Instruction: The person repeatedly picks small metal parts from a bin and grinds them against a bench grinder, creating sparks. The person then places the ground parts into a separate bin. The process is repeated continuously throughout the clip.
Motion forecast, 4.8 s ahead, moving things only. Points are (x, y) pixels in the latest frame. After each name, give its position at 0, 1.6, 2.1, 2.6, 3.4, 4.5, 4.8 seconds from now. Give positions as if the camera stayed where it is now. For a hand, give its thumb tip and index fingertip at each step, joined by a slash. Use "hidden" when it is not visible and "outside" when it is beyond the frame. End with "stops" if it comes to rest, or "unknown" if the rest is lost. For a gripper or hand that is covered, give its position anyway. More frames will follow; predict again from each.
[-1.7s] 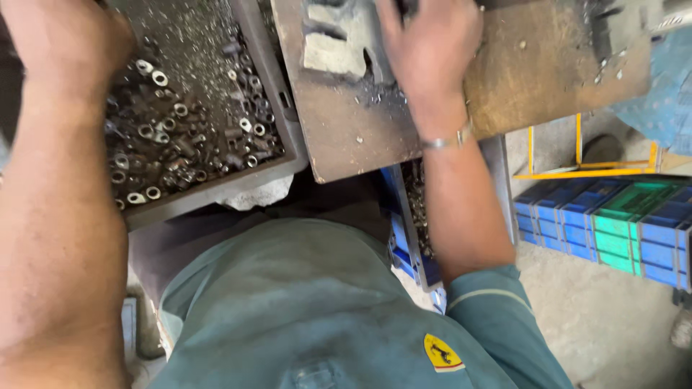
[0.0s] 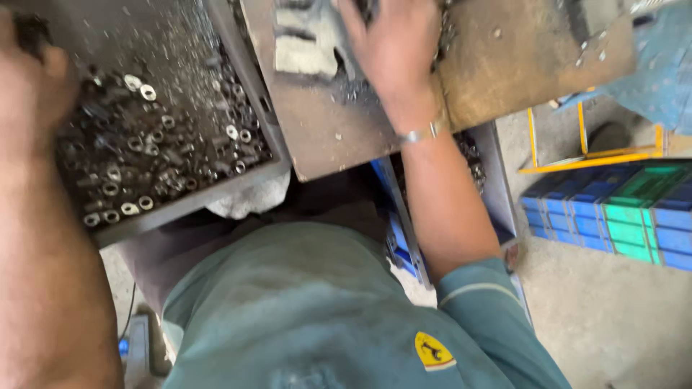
small dark metal part with ring ends: hidden hidden hidden hidden (22, 40) (323, 154) (373, 47)
bunch of small metal parts: (446, 32) (446, 32) (446, 32) (396, 12) (489, 115) hidden hidden
left hand: (48, 59)/(43, 22) (77, 83)/(68, 61) (83, 83)/(64, 57) (65, 75)/(44, 44) (53, 49)/(46, 36) (324, 161)/(323, 119) (178, 102)/(173, 60)
right hand: outside outside (364, 25)/(380, 17) (371, 18)/outside (498, 102)/(516, 79) (348, 180)/(365, 142) (361, 58)/(387, 24)

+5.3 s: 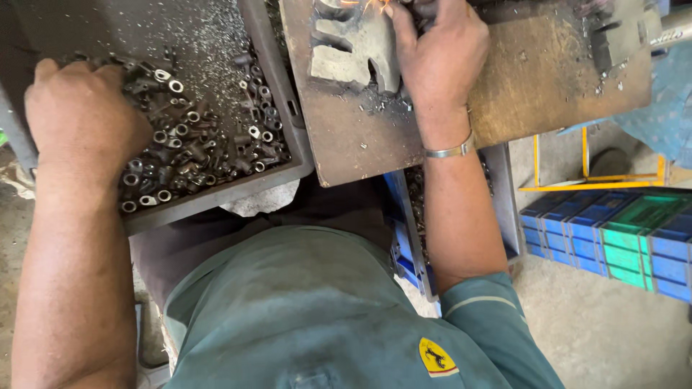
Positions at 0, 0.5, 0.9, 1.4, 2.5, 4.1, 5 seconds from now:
small dark metal part with ring ends: hidden (131, 78) (341, 133) (419, 15) hidden hidden hidden
left hand: (117, 109)/(108, 95) (144, 96)/(126, 78) (320, 140)/(321, 104) (132, 79)/(114, 47) (158, 43)/(147, 22) (187, 58)/(158, 32) (266, 84)/(229, 72)
right hand: (392, 7)/(425, 5) (386, 13)/outside (339, 143)/(356, 112) (391, 12)/(422, 4) (379, 20)/(408, 3) unknown

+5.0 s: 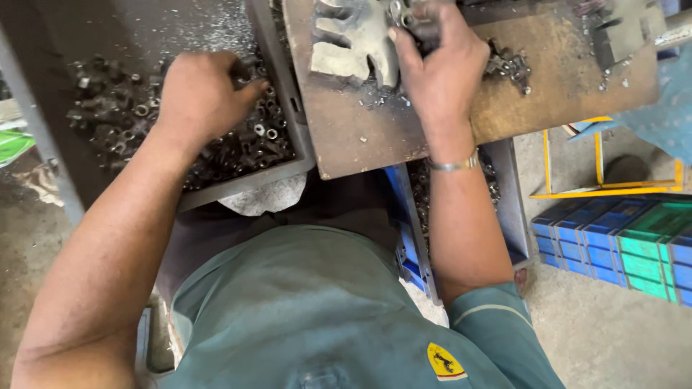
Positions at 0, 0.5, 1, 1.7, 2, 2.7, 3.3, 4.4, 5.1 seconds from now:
small dark metal part with ring ends: (411, 19) (426, 22) hidden hidden hidden hidden hidden hidden hidden
small dark metal part with ring ends: hidden hidden hidden (217, 34) (319, 73) (412, 15) hidden hidden hidden
small dark metal part with ring ends: hidden hidden hidden hidden hidden hidden hidden (399, 47) (420, 9)
left hand: (270, 86)/(236, 75) (249, 98)/(217, 87) (240, 79)/(208, 64) (240, 43)/(227, 27) (300, 68)/(299, 65) (262, 119)/(242, 83) (261, 127)/(239, 79) (262, 64)/(254, 53) (261, 100)/(244, 65)
right hand: (393, 30)/(420, 12) (398, 9)/(424, 15) (386, 23)/(403, 9) (376, 61)/(399, 47) (327, 87)/(347, 62) (384, 11)/(417, 7) (377, 18)/(402, 11) (387, 38)/(406, 29) (391, 8)/(423, 9)

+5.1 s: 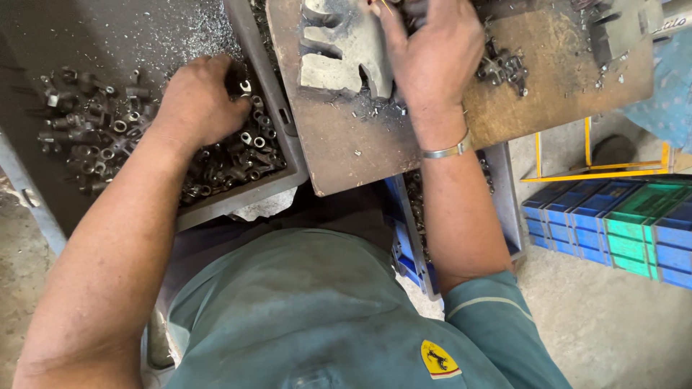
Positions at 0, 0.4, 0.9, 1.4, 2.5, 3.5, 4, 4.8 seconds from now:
small dark metal part with ring ends: hidden hidden (266, 92) (294, 111) hidden hidden hidden hidden
small dark metal part with ring ends: hidden hidden hidden hidden hidden (395, 30) outside hidden
left hand: (246, 103)/(226, 65) (249, 106)/(229, 62) (260, 109)/(244, 95) (274, 121)/(264, 114) (257, 108)/(249, 85) (251, 81)/(241, 67) (245, 121)/(245, 104) (278, 96)/(264, 65)

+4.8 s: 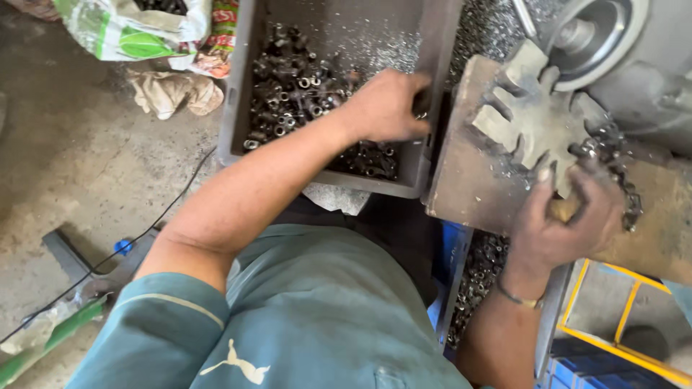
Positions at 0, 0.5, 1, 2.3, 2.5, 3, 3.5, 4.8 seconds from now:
small dark metal part with ring ends: (422, 105) (408, 111) hidden (547, 128) (568, 103) (587, 107) (580, 97) hidden
left hand: (421, 129)/(423, 101) (424, 127)/(417, 111) (411, 104)/(409, 80) (295, 106)/(277, 92) (303, 111)/(282, 99) (306, 121)/(292, 105) (308, 121)/(297, 106) (366, 121)/(367, 101)
right hand: (548, 172)/(570, 173) (398, 83)/(416, 67) (396, 68)/(395, 68) (532, 124)/(567, 118) (549, 104)/(580, 108) (560, 106)/(591, 114) (559, 103)/(597, 110) (465, 186)/(487, 184)

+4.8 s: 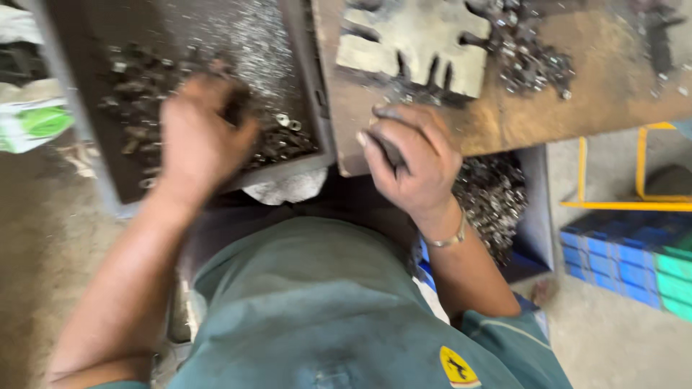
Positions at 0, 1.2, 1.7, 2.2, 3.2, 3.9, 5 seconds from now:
small dark metal part with ring ends: (234, 106) (457, 3) hidden hidden hidden hidden hidden
left hand: (251, 110)/(240, 90) (215, 74)/(178, 54) (222, 49)/(215, 16) (261, 34)/(250, 3) (234, 66)/(210, 48) (304, 97)/(295, 73) (263, 110)/(259, 98)
right hand: (362, 135)/(377, 124) (431, 0)/outside (439, 45)/(468, 32) (408, 50)/(433, 31) (415, 6)/outside (419, 40)/(444, 26) (434, 30)/(465, 22)

